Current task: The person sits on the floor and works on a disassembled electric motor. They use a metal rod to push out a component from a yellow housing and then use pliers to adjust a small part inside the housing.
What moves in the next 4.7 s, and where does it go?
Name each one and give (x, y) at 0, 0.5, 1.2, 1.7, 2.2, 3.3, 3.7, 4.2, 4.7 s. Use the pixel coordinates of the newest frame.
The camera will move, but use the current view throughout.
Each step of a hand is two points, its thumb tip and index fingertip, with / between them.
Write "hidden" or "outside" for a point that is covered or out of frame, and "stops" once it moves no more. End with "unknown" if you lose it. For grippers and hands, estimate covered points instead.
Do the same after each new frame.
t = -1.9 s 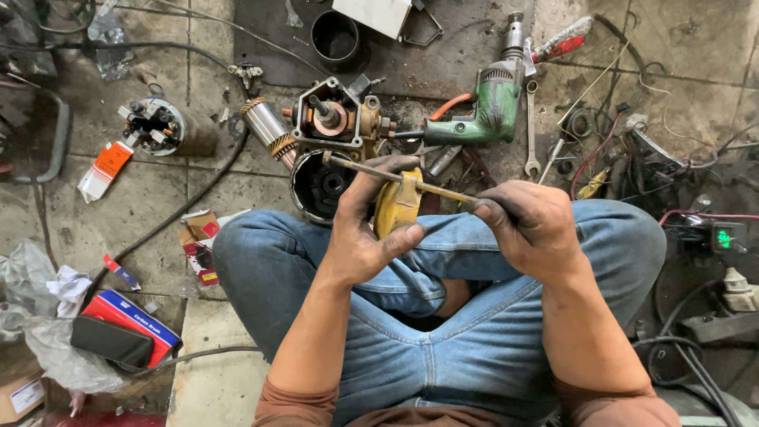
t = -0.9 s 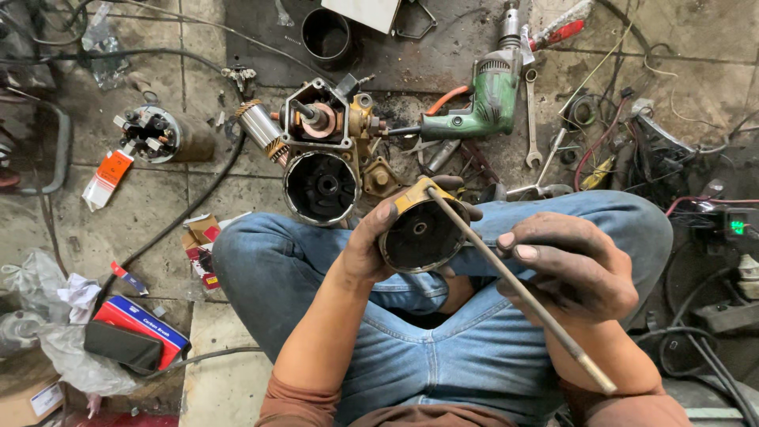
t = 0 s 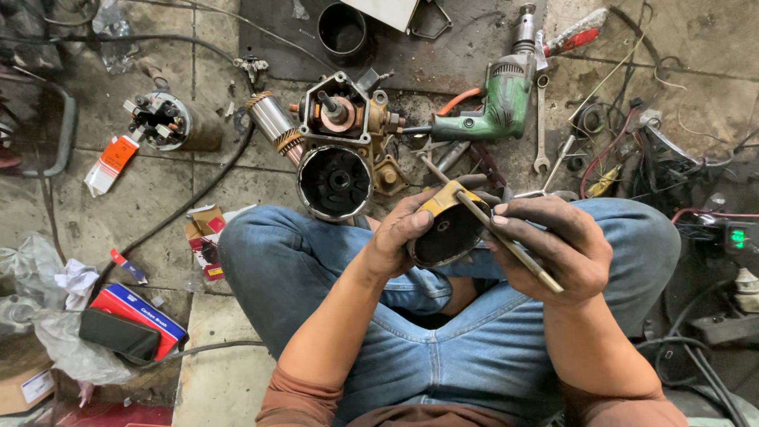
yellow motor end cap: (447, 227) (448, 226) (438, 215) (430, 215) (420, 214) (407, 269) (412, 306) (396, 283) (425, 255)
long metal through-bolt: (486, 221) (483, 220) (480, 209) (489, 205) (542, 188) (493, 171) (491, 210) (436, 174) (457, 146)
red utility knife: (486, 161) (486, 161) (486, 161) (486, 161) (486, 161) hidden hidden (501, 156) (540, 211)
left hand: (423, 216)/(479, 181) (425, 224)/(475, 179) (452, 244)/(446, 165) (449, 237)/(398, 152) (448, 249)/(419, 166) (423, 245)/(418, 247) (424, 285)/(425, 285) (395, 255)/(397, 259) (421, 235)/(417, 240)
right hand: (484, 227)/(501, 215) (478, 229)/(503, 222) (478, 216)/(489, 196) (500, 213)/(503, 199) (564, 198)/(558, 181) (459, 170)/(484, 163) (451, 182)/(468, 164) (525, 151)/(540, 129) (624, 269)/(607, 247)

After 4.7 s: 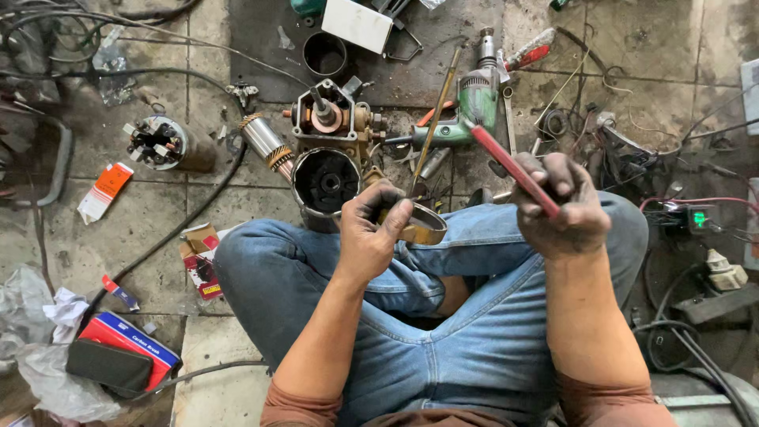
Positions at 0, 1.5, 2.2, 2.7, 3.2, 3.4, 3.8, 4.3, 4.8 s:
red utility knife: (510, 166) (485, 173) (504, 180) (486, 175) (489, 162) (494, 162) (508, 165) (499, 165) (479, 168)
right hand: (586, 207)/(570, 193) (515, 178)/(472, 197) (539, 178)/(479, 203) (526, 184)/(469, 190) (502, 186)/(476, 164) (512, 174)/(479, 168) (544, 160)/(489, 201) (530, 171)/(478, 204) (506, 183)/(466, 170)

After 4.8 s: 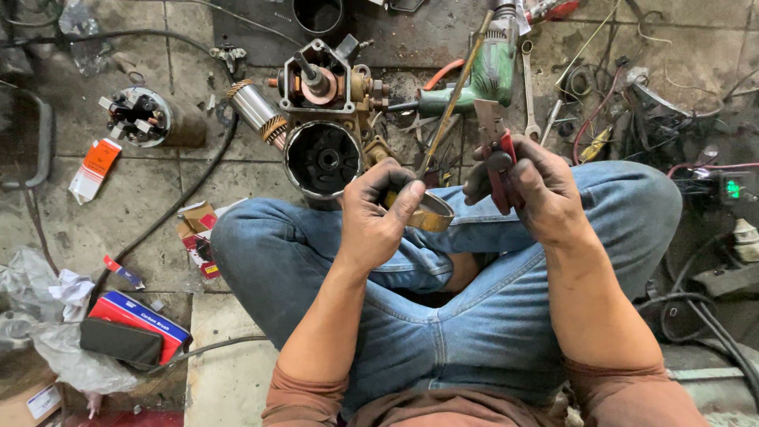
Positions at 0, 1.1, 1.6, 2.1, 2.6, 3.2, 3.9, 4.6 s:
long metal through-bolt: (455, 95) (486, 124) (482, 123) (480, 120) (467, 110) (476, 120) (486, 126) (479, 125)
red utility knife: (497, 157) (505, 149) (515, 138) (499, 154) (483, 182) (474, 184) (498, 163) (496, 154)
left hand: (422, 184)/(417, 189) (447, 196)/(436, 195) (442, 195)/(429, 192) (441, 195)/(427, 192) (432, 188)/(422, 186) (439, 194)/(425, 191) (444, 199)/(431, 192) (438, 197)/(428, 191)
right hand: (529, 171)/(481, 153) (495, 156)/(502, 133) (495, 152)/(504, 133) (493, 154)/(499, 137) (460, 180)/(459, 145) (461, 180)/(467, 147) (473, 161)/(482, 133) (469, 168)/(479, 145)

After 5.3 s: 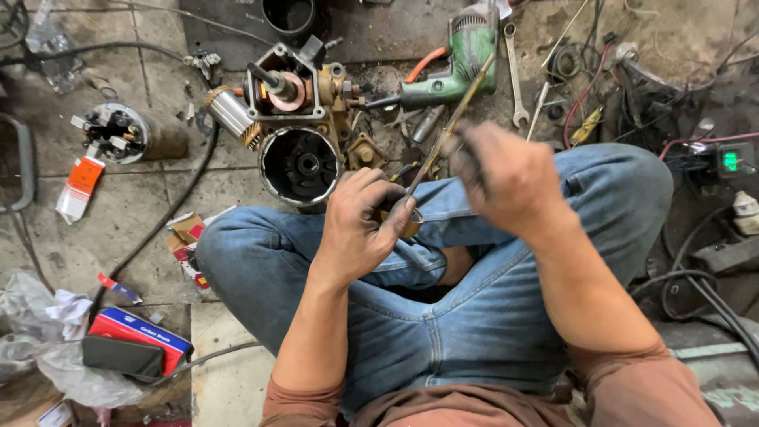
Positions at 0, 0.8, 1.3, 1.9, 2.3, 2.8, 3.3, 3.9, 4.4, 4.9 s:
yellow motor end cap: (398, 218) (385, 211) (400, 215) (403, 216) (406, 213) (407, 218) (417, 271) (420, 183) stops
long metal through-bolt: (451, 126) (445, 133) (459, 126) (463, 130) (462, 123) (440, 116) (472, 175) (511, 119) (450, 150) (437, 161)
red utility knife: (470, 159) (481, 141) (456, 194) (484, 158) (456, 189) (470, 125) (414, 147) stops
left hand: (411, 204)/(401, 197) (410, 202)/(396, 199) (414, 205)/(405, 198) (416, 205)/(407, 199) (414, 201)/(405, 194) (406, 191)/(396, 201) (417, 217)/(422, 231) (411, 194)/(410, 127) (427, 207)/(414, 132) (427, 210)/(416, 135)
right hand: (443, 170)/(451, 145) (460, 144)/(472, 129) (437, 196)/(441, 166) (463, 155)/(465, 132) (439, 193)/(433, 170) (473, 121)/(483, 95) (508, 138)/(483, 149) (575, 113)/(559, 101) (508, 143)/(507, 135) (498, 143)/(497, 153)

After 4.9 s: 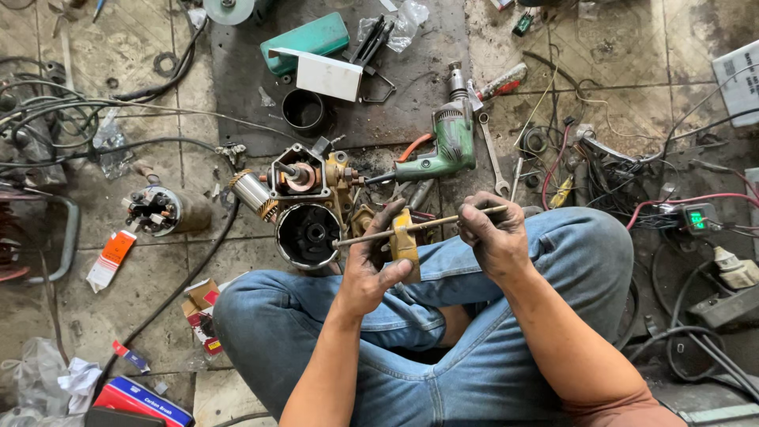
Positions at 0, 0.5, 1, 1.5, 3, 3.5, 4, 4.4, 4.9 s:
long metal through-bolt: (420, 225) (412, 224) (402, 233) (403, 229) (390, 241) (382, 247) (382, 249) (375, 237) (366, 255)
left hand: (411, 264)/(401, 205) (399, 261)/(390, 205) (399, 270)/(388, 207) (400, 261)/(393, 208) (415, 275)/(406, 209) (423, 281)/(416, 214) (429, 287)/(422, 218) (418, 267)/(410, 211) (417, 282)/(406, 213)
right hand: (467, 210)/(467, 217) (471, 216)/(477, 207) (465, 213)/(471, 222) (464, 220)/(469, 236) (441, 236)/(449, 245) (434, 246)/(438, 245) (434, 242)/(445, 256) (446, 231)/(452, 243) (447, 226)/(461, 258)

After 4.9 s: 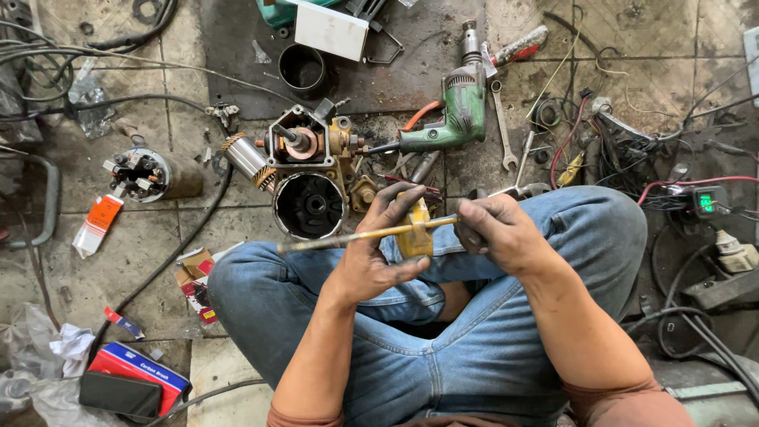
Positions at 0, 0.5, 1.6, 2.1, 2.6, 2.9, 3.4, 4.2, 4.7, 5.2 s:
yellow motor end cap: (414, 229) (453, 208) (509, 208) (516, 199) (522, 204) (493, 188) (513, 206) (459, 218) (482, 232) (468, 217)
long metal through-bolt: (374, 234) (409, 194) (450, 219) (448, 221) (455, 233) (422, 211) (443, 232) (401, 237) (430, 282) (410, 247)
left hand: (430, 266)/(421, 190) (454, 233)/(425, 176) (441, 234)/(432, 244) (444, 231)/(439, 240) (452, 241)/(449, 260) (423, 220)/(414, 207) (444, 236)/(434, 257) (424, 222)/(421, 206) (440, 246)/(454, 259) (436, 230)/(434, 220)
right hand: (462, 205)/(475, 240) (443, 223)/(436, 165) (490, 243)/(483, 176) (495, 232)/(497, 165) (502, 238)/(501, 170) (468, 213)/(482, 163) (490, 243)/(497, 173) (441, 247)/(449, 187) (479, 270)/(460, 207) (451, 255)/(453, 192)

